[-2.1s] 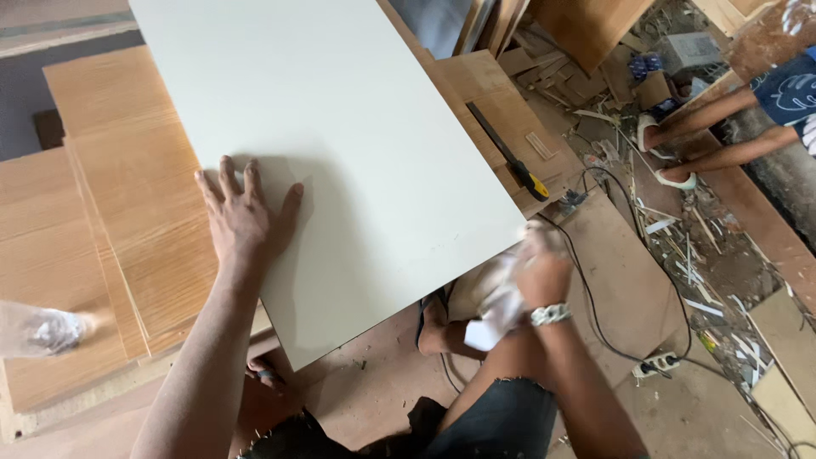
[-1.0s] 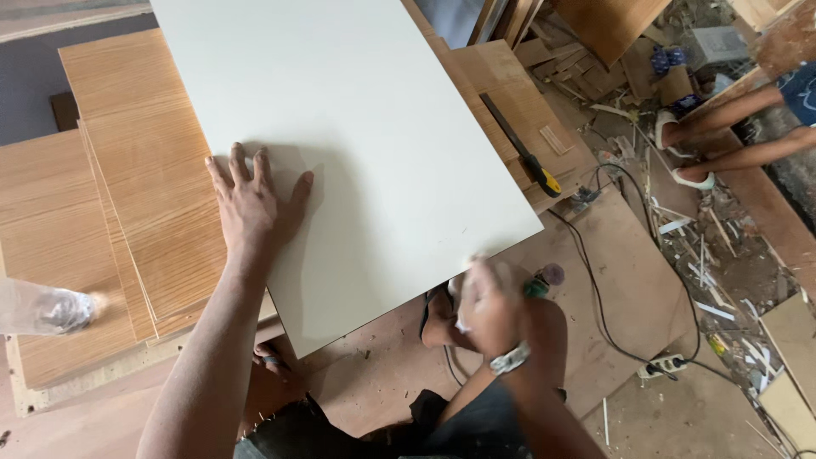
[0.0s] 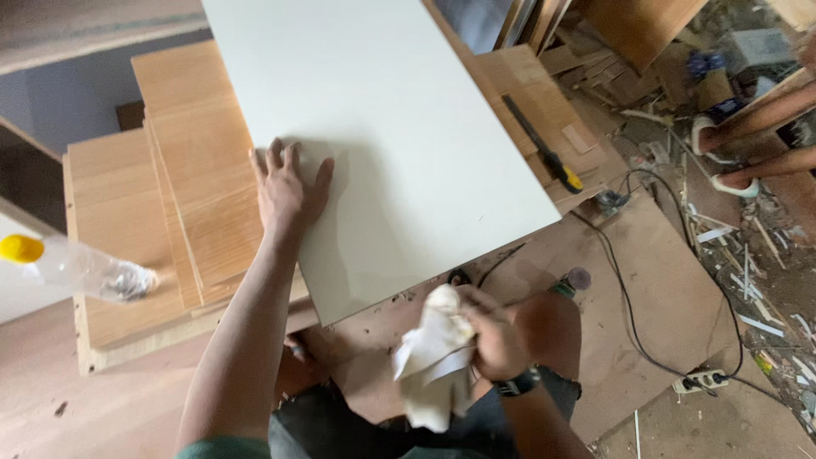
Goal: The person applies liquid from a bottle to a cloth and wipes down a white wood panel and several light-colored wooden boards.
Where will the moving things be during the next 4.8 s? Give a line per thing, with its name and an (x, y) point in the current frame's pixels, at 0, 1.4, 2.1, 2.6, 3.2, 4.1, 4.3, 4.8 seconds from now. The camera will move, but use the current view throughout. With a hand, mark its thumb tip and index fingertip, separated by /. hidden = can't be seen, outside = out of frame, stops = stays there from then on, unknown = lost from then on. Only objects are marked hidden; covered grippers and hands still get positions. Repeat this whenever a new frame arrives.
white cloth rag: (433, 357) (495, 242) (486, 264) (482, 254) (452, 269) (452, 278) (444, 275) (465, 265)
left hand: (329, 159)/(294, 145) (332, 167)/(298, 150) (327, 160)/(294, 142) (329, 163)/(297, 146) (325, 161)/(294, 146) (329, 165)/(299, 152) (330, 168)/(300, 153) (311, 149)/(295, 151)
right hand: (450, 313)/(443, 295) (487, 226)/(481, 220) (481, 238)/(473, 230) (478, 229)/(470, 224) (459, 243)/(443, 238) (447, 244)/(440, 237) (441, 251)/(434, 248) (456, 256)/(435, 241)

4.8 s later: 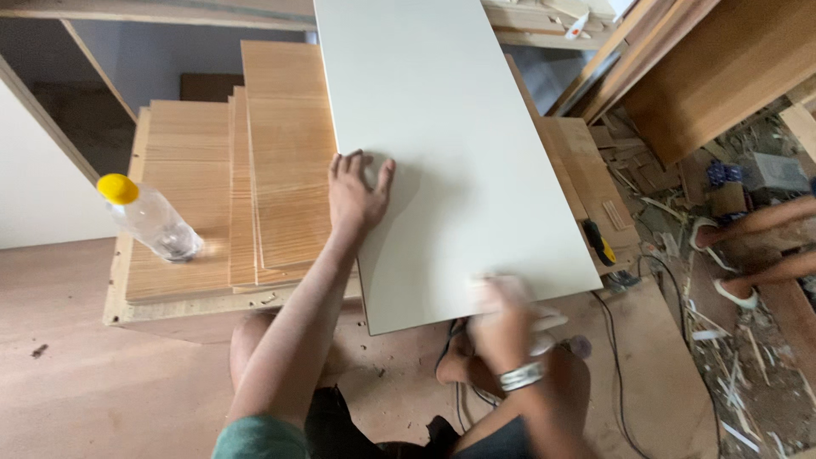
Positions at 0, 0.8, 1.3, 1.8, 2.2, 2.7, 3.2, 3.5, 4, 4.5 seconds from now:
white cloth rag: (507, 309) (447, 333) (453, 333) (390, 318) (530, 312) (459, 330) (458, 299) (420, 340) (418, 344) (494, 321)
left hand: (392, 165)/(370, 162) (414, 435)/(409, 417) (415, 424)/(405, 412) (415, 424)/(407, 413) (411, 423)/(402, 410) (412, 428)/(403, 414) (413, 428)/(404, 416) (411, 429)/(401, 414) (411, 430)/(402, 415) (418, 377)/(417, 334)
right hand: (499, 298)/(483, 279) (454, 286)/(446, 277) (457, 289)/(446, 279) (423, 325)/(392, 285) (549, 290)/(546, 269) (481, 299)/(470, 265) (460, 299)/(451, 278) (429, 302)/(422, 284) (423, 309)/(412, 289) (510, 292)/(507, 277)

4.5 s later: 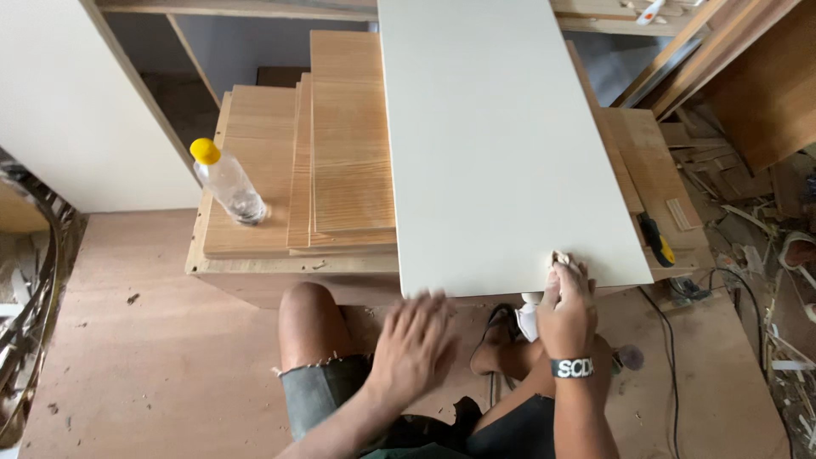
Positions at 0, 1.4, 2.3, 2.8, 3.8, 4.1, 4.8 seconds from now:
white wood panel: (492, 125) (492, 125) (492, 125) (492, 125) (508, 141) (498, 139) (478, 148)
white cloth rag: (535, 306) (529, 298) (537, 305) (540, 308) (544, 312) (486, 299) (422, 327)
left hand: (454, 349)/(456, 309) (439, 318)/(441, 299) (475, 327)/(474, 311) (499, 313)/(503, 301) (460, 297)/(467, 318) (380, 300)/(390, 304) (413, 275)/(414, 289)
right hand: (554, 278)/(553, 264) (514, 296)/(505, 297) (542, 301)/(540, 288) (558, 300)/(549, 294) (558, 301)/(552, 292) (481, 305)/(480, 293) (429, 313)/(419, 310)

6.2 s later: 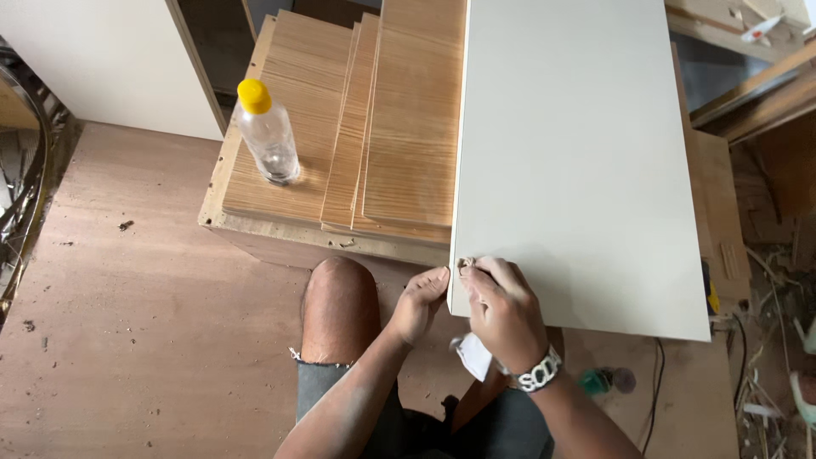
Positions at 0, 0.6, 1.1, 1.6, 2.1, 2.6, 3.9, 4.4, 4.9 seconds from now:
white wood panel: (574, 138) (570, 132) (586, 142) (604, 147) (597, 150) (579, 142) (567, 168) (562, 161) (562, 161)
white cloth rag: (473, 342) (463, 355) (558, 364) (529, 347) (525, 347) (633, 376) (512, 398) (529, 405) (566, 420)
clear plastic bottle with yellow cap: (268, 133) (268, 133) (268, 133) (268, 133) (268, 133) (268, 133) (268, 133) (275, 124) (484, 398)
left hand: (450, 277)/(460, 293) (449, 270)/(447, 296) (475, 318)/(473, 289) (463, 307)/(468, 318) (485, 295)/(497, 310) (450, 288)/(450, 281) (373, 262)/(394, 271) (319, 132)/(231, 77) (485, 428)/(495, 363)
right hand: (475, 287)/(463, 279) (475, 295)/(459, 275) (605, 333)/(607, 309) (540, 333)/(536, 318) (526, 325)/(524, 325) (682, 361)/(680, 351) (606, 383)/(603, 355) unknown

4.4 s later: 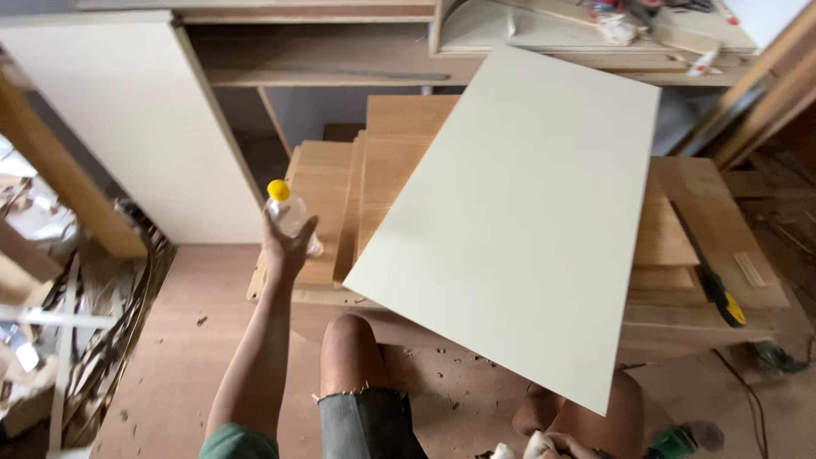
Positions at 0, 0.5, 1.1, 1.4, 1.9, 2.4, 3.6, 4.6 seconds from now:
white cloth rag: (555, 451) (546, 432) outside (543, 456) (534, 452) (546, 446) (592, 360) (610, 363)
clear plastic bottle with yellow cap: (292, 218) (456, 407) (482, 402) (496, 396) (502, 386) (505, 374) (471, 230) (477, 229)
left hand: (322, 218)/(262, 193) (459, 435)/(457, 372) (484, 427)/(511, 373) (488, 381)/(522, 372) (495, 363)/(526, 365) (497, 363)/(531, 350) (485, 281)/(450, 228) (490, 276)/(456, 223)

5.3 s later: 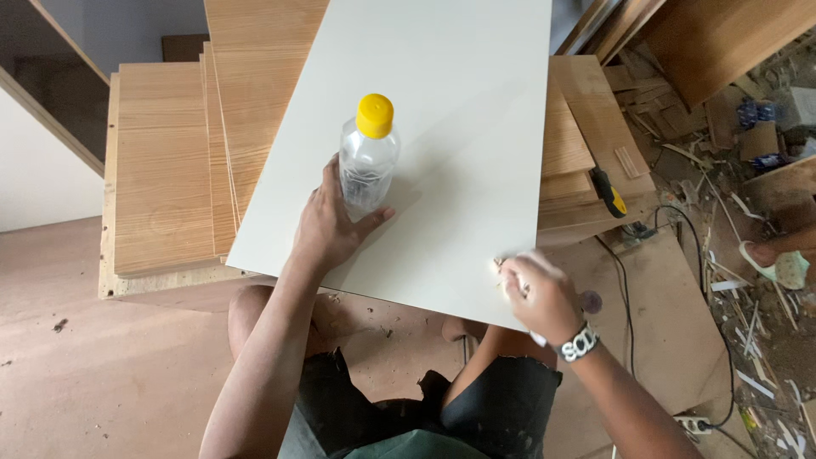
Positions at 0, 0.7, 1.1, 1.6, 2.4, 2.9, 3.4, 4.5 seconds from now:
white cloth rag: (513, 278) (504, 309) (529, 311) (522, 313) (534, 297) (527, 316) (527, 317) (527, 349)
clear plastic bottle with yellow cap: (367, 158) (366, 153) (363, 154) (359, 152) (358, 155) (360, 153) (360, 152) (348, 156)
right hand: (497, 284)/(496, 277) (489, 307)/(486, 303) (512, 286)/(509, 291) (503, 290)/(511, 299) (524, 291)/(519, 290) (512, 293)/(509, 292) (517, 298)/(515, 296) (530, 309)/(525, 307)

